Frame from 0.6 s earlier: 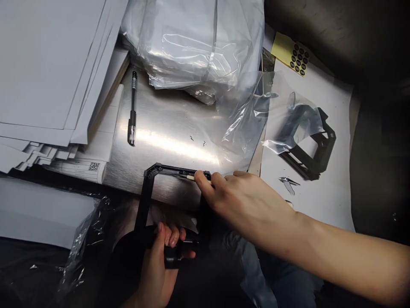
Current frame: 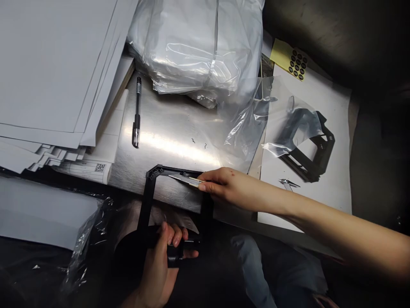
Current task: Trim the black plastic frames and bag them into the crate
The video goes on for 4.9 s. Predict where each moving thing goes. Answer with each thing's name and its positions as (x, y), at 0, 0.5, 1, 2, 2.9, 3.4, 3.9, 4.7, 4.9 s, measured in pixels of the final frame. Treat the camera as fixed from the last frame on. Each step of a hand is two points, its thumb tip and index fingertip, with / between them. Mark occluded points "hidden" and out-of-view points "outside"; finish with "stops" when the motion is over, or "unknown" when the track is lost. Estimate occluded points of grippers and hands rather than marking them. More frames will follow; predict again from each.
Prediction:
cream craft knife: (208, 186) (210, 153) (210, 166) (210, 166) (210, 166) (215, 173) (220, 180) (216, 177) (216, 177)
right hand: (200, 184)/(208, 196) (211, 159)/(203, 149) (173, 174)/(175, 181) (174, 174)/(175, 178) (187, 215)/(184, 212) (209, 178)/(203, 164) (206, 185)/(184, 170) (202, 183)/(181, 169) (202, 182)/(182, 167)

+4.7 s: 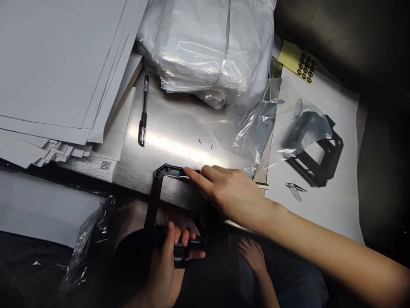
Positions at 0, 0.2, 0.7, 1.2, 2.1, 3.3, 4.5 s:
black plastic frame: (179, 211) (180, 212) (181, 211) (182, 211) (183, 209) (181, 211) (224, 256)
cream craft knife: (224, 179) (225, 179) (237, 186) (206, 174) (220, 154) (211, 152) (211, 152)
right hand: (208, 184)/(187, 169) (209, 183)/(188, 168) (216, 187)/(199, 181) (208, 175)/(212, 183) (203, 161)/(196, 153) (189, 174)/(185, 172) outside

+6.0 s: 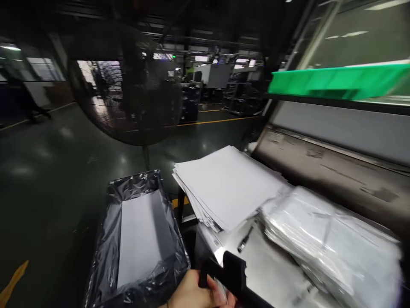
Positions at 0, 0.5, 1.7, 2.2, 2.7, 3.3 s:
black plastic frame: (232, 281) (141, 263) (122, 278) (130, 273) (137, 270) (121, 271)
clear plastic bag: hidden hidden (153, 290) (158, 287) (161, 285) (129, 289)
left hand: (225, 295)/(216, 290) (144, 243)/(144, 248) (131, 244)/(130, 250) unknown

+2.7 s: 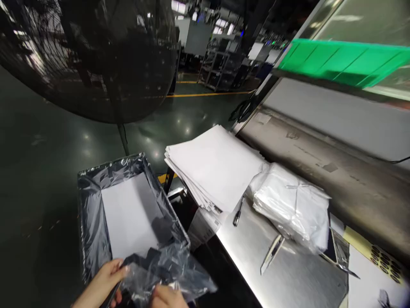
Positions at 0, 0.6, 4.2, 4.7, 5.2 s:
black plastic frame: (146, 278) (132, 300) hidden hidden (226, 218)
clear plastic bag: (168, 272) (137, 290) hidden hidden (229, 220)
left hand: (133, 264)/(128, 272) (112, 271)/(106, 299) unknown
right hand: (156, 294)/(156, 304) (162, 273)/(158, 277) outside outside outside

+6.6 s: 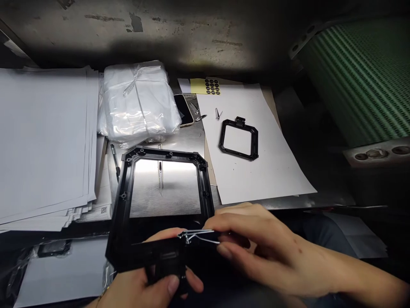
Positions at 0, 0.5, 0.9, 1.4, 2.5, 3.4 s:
metal nail clipper: (197, 236) (192, 249) (191, 248) (192, 246) (173, 222) (164, 271)
left hand: (178, 273)/(182, 233) (181, 281)/(186, 236) (185, 281)/(190, 233) (190, 279)/(196, 245) unknown
right hand: (220, 245)/(203, 243) (207, 264)/(212, 264) (207, 266)/(210, 266) (215, 262)/(209, 254) (189, 240)/(193, 238) (193, 277)/(182, 268)

